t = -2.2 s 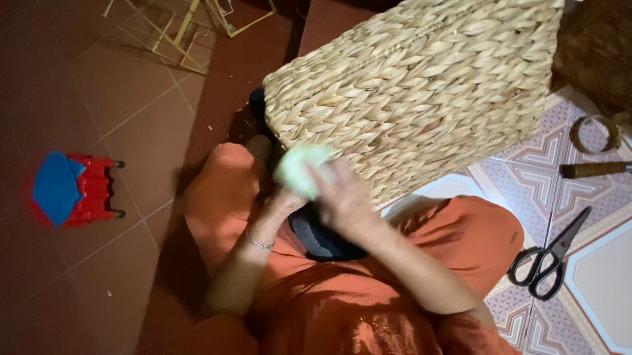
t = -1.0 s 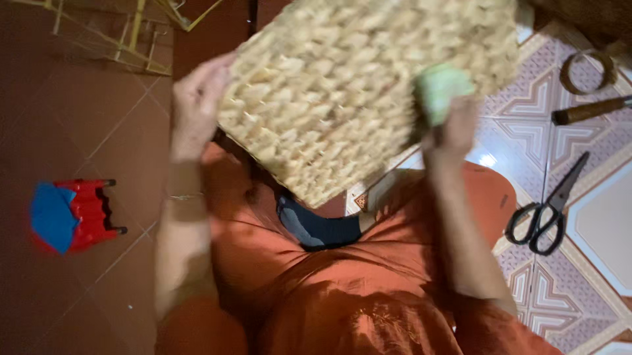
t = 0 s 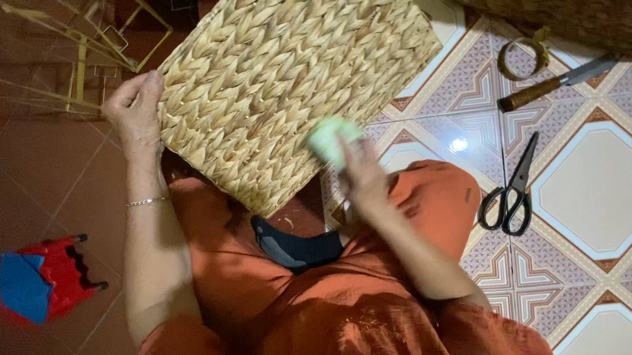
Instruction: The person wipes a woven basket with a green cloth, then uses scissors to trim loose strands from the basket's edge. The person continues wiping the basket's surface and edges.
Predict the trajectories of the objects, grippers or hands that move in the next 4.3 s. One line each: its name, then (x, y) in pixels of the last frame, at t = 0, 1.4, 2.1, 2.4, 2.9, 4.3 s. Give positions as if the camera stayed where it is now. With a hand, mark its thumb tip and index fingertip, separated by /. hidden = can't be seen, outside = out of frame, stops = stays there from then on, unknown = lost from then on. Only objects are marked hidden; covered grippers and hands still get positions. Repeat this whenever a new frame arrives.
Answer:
woven basket: (294, 84) (294, 74) (310, 75) (305, 72) (293, 81) (295, 86)
green cloth: (333, 140) outside (295, 176) (402, 88) (347, 123) (449, 42)
left hand: (156, 75)/(154, 74) (171, 105)/(176, 91) (165, 95)/(177, 91) (160, 95)/(170, 88) (141, 77)/(151, 73) (153, 83)/(132, 74)
right hand: (345, 169)/(337, 136) (409, 19)/outside (309, 189)/(296, 172) (407, 107)/(413, 77) (351, 155)/(347, 117) (441, 46)/(445, 21)

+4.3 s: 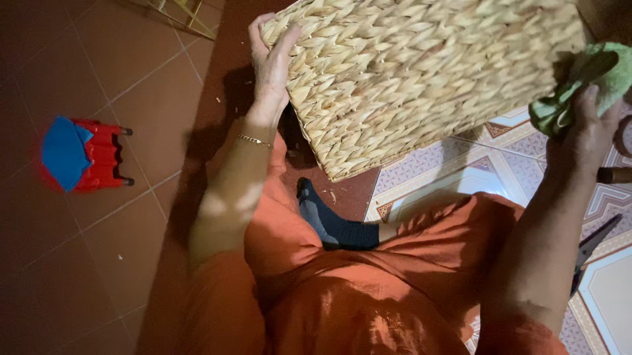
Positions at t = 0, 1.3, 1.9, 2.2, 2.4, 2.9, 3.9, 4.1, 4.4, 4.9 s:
woven basket: (420, 74) (475, 78) (462, 78) stops
green cloth: (588, 84) outside (545, 88) (495, 80) (506, 94) stops
black-handled scissors: (588, 248) (588, 248) (588, 248) (588, 248) (588, 248) (587, 237) (429, 162) (425, 158) (422, 159) (513, 204)
left hand: (293, 26)/(274, 12) (365, 79)/(360, 52) (369, 116)/(367, 110) (364, 119)/(366, 109) (372, 112)/(373, 108) (374, 110)/(374, 107) (370, 113)/(371, 107) (371, 112)/(370, 110) (374, 111)/(369, 112) (317, 62)/(323, 52)
right hand: (587, 84)/(601, 61) (619, 123)/outside (512, 118)/(549, 86) (493, 123)/(531, 91) (581, 182)/(590, 176) (559, 254)/(586, 258) (435, 197)/(445, 155) (432, 194)/(441, 151) (431, 193)/(433, 150) (498, 210)/(525, 185)

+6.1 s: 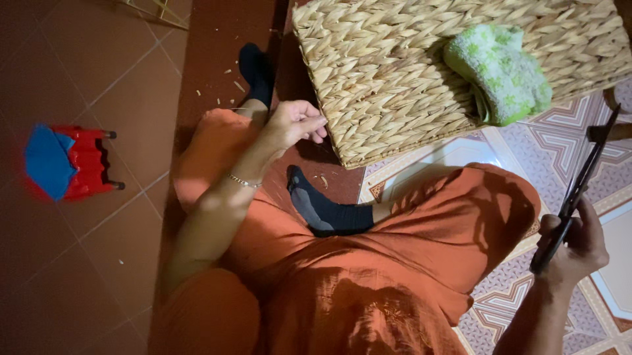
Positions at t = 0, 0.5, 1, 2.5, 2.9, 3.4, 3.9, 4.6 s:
woven basket: (449, 59) (449, 59) (449, 59) (449, 59) (464, 53) stops
green cloth: (499, 73) (499, 73) (499, 73) (448, 133) (387, 153) (618, 39) (549, 42) (549, 42)
black-handled scissors: (571, 202) (587, 215) (581, 211) outside outside outside outside (571, 225)
left hand: (323, 119)/(321, 123) (351, 159)/(356, 150) (365, 151)/(361, 149) (413, 193)/(433, 147) (348, 115)/(356, 105) (431, 127)/(439, 116) (456, 115)/(458, 115) (453, 110)/(457, 110)
right hand: (551, 218)/(573, 205) (568, 224)/(583, 213) (565, 220)/(581, 215) (434, 167)/(458, 135) (397, 167)/(388, 152) (581, 82)/(620, 50) (587, 160)/(591, 156) (533, 248)/(558, 249)

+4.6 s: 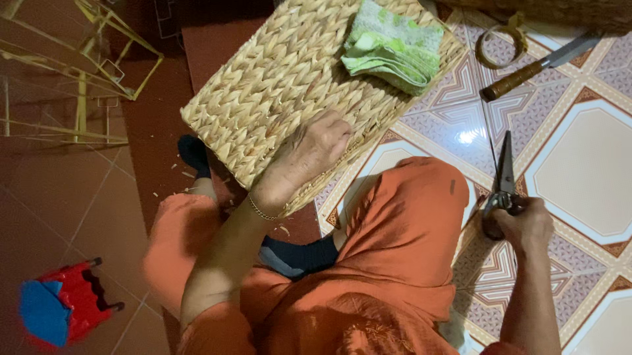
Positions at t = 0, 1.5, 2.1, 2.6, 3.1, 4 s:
woven basket: (318, 94) (318, 94) (317, 91) (308, 98) (298, 99) (311, 101)
green cloth: (393, 47) (393, 47) (393, 47) (393, 47) (465, 19) (418, 71)
black-handled scissors: (503, 189) (401, 164) (513, 190) (485, 195) stops
left hand: (347, 133)/(350, 131) (340, 115)/(343, 121) (211, 136)/(185, 109) (238, 152)/(200, 110) (235, 150)/(198, 112) (235, 145)/(196, 108)
right hand: (499, 212)/(523, 204) (413, 185)/(415, 150) (503, 206)/(525, 198) (412, 116)/(440, 66) (454, 69)/(464, 48) (433, 95)/(437, 76)

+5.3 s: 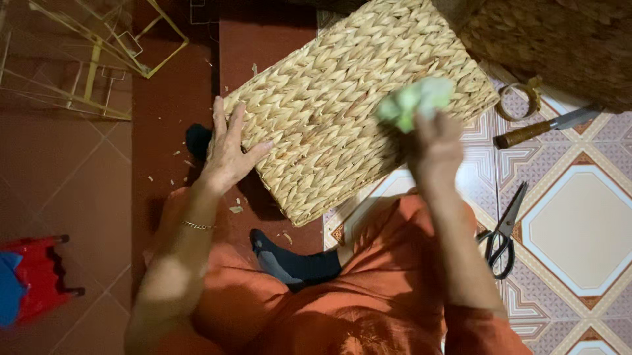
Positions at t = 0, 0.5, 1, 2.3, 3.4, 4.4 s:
woven basket: (357, 110) (360, 115) (362, 113) (357, 105) (375, 116) (373, 92)
green cloth: (415, 102) (350, 128) (376, 65) (375, 164) (543, 50) (279, 187)
left hand: (270, 149)/(237, 103) (270, 157)/(240, 110) (264, 159)/(239, 113) (267, 152)/(244, 119) (290, 194)/(257, 165) (241, 146)/(230, 122)
right hand: (409, 139)/(412, 113) (377, 136)/(376, 139) (388, 98)/(383, 82) (402, 183)/(390, 166) (538, 70)/(545, 52) (305, 207)/(287, 191)

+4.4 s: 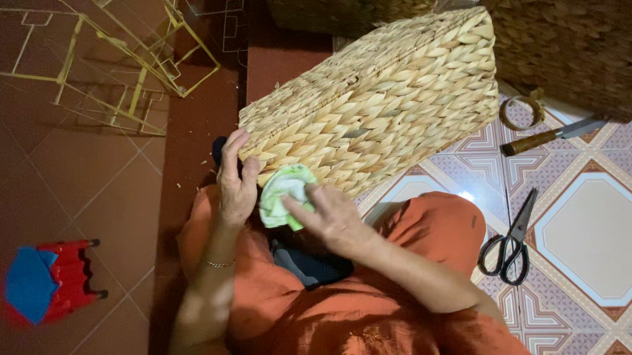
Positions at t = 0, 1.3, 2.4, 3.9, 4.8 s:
woven basket: (375, 108) (365, 112) (360, 118) (371, 110) (369, 112)
green cloth: (286, 195) (348, 178) (342, 182) (286, 202) (377, 92)
left hand: (252, 157)/(243, 135) (236, 143)/(240, 133) (246, 141)/(228, 119) (246, 147)/(233, 123) (237, 150)/(236, 129)
right hand: (311, 216)/(294, 199) (373, 190)/(354, 174) (360, 194)/(346, 177) (303, 220)/(287, 201) (380, 135)/(378, 99)

